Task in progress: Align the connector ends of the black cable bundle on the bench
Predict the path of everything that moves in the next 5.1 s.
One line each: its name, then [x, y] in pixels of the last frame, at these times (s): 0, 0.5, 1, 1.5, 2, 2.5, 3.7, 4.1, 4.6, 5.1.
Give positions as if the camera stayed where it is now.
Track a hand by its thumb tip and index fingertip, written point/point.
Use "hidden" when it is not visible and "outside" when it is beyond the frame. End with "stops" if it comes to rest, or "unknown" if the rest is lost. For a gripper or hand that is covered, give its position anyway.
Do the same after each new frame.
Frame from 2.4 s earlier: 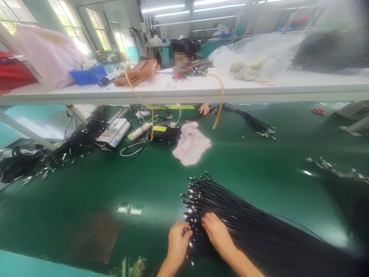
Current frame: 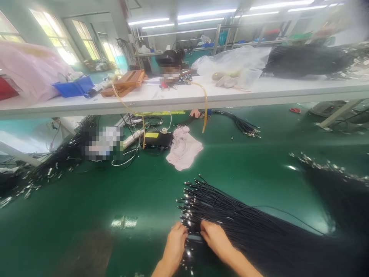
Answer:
long black cable bundle with metal connectors: [280, 243] [274, 230] [252, 213] [254, 218] [253, 214] [254, 215] [282, 233] [287, 240] [290, 244] [291, 243]
left hand: [185, 233]/[189, 236] [185, 204]/[187, 208] [196, 189]/[196, 189] [199, 188]/[195, 189] [198, 187]/[196, 190] [194, 184]/[193, 187] [185, 246]/[187, 250] [188, 238]/[191, 245] [195, 244]/[196, 248] [200, 244]/[196, 244]
right hand: [199, 232]/[202, 231] [208, 190]/[209, 188] [201, 183]/[203, 184] [196, 180]/[199, 181] [197, 183]/[200, 183] [198, 185]/[200, 184] [225, 233]/[222, 234] [221, 256]/[218, 259] [217, 260]/[217, 268] [217, 260]/[217, 267]

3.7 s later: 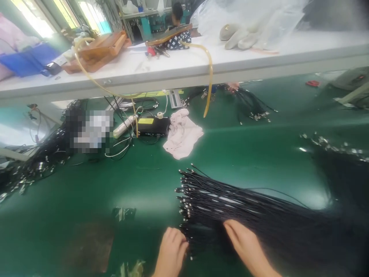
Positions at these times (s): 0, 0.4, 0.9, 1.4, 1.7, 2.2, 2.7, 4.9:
long black cable bundle with metal connectors: [288, 227] [293, 233] [295, 236] [297, 235] [296, 234] [289, 230] [289, 233] [284, 223]
left hand: [184, 238]/[186, 241] [188, 229]/[191, 235] [195, 234]/[196, 237] [199, 234]/[196, 234] [194, 234]/[191, 236] [170, 224]/[172, 229] [184, 219]/[187, 222] [190, 219]/[195, 218]
right hand: [225, 225]/[223, 225] [221, 246]/[218, 248] [217, 248]/[217, 254] [216, 248]/[216, 253] [215, 249]/[212, 246] [192, 235]/[193, 232] [210, 239]/[206, 239] [198, 224]/[198, 217]

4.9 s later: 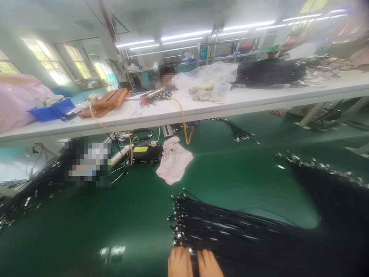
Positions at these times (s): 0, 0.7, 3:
long black cable bundle with metal connectors: [280, 248] [281, 257] [290, 246]
right hand: [195, 261]/[195, 252] [199, 256]/[199, 254] [234, 221]/[238, 213]

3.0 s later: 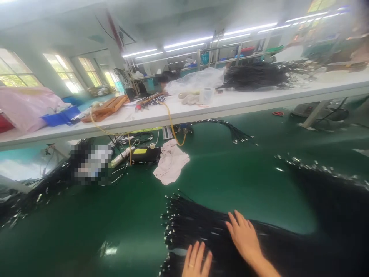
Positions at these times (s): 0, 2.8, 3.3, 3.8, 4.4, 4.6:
long black cable bundle with metal connectors: [280, 250] [253, 265] [261, 273] [267, 274] [268, 274] [265, 272]
left hand: [210, 266]/[210, 250] [180, 264]/[184, 257] [170, 265]/[171, 261] [174, 266]/[178, 266] [165, 261]/[164, 267] [168, 262]/[170, 263]
right hand: [226, 223]/[230, 215] outside/[218, 254] outside/[219, 255] outside/[218, 253] outside/[217, 252] outside/[217, 252]

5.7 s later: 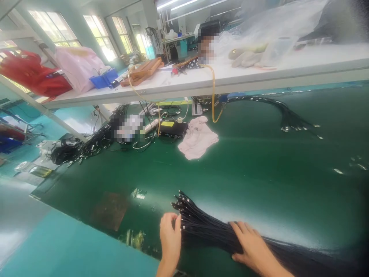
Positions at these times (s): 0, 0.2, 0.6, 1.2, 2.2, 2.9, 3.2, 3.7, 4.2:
long black cable bundle with metal connectors: [277, 255] [279, 257] [279, 258] [278, 258] [285, 259] [282, 257] [283, 262] [284, 260] [288, 264]
left hand: [180, 217]/[179, 219] [179, 230]/[178, 228] [185, 230]/[184, 231] [189, 229]/[186, 227] [189, 226]/[192, 225] [182, 224]/[188, 220] [191, 240]/[195, 218] [185, 232]/[188, 235] [185, 221]/[186, 225]
right hand: [241, 251]/[230, 224] [241, 250]/[230, 224] [240, 249]/[230, 225] [241, 249]/[231, 225] [241, 251]/[230, 225] [237, 248]/[231, 227] [239, 251]/[234, 238] [240, 253]/[232, 235] [237, 252]/[230, 235]

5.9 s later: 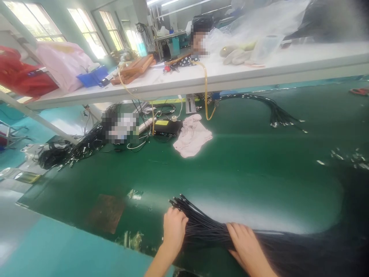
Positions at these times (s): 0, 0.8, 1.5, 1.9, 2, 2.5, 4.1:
long black cable bundle with metal connectors: [277, 252] [273, 250] [333, 253] [339, 256] [334, 257] [267, 244] [250, 246]
left hand: [185, 217]/[186, 222] [181, 213]/[179, 216] unknown
right hand: [232, 245]/[225, 226] [235, 245]/[227, 226] [220, 238]/[224, 222] [220, 236]/[225, 218] [223, 235]/[226, 220] [228, 234]/[226, 223] [220, 220]/[228, 224]

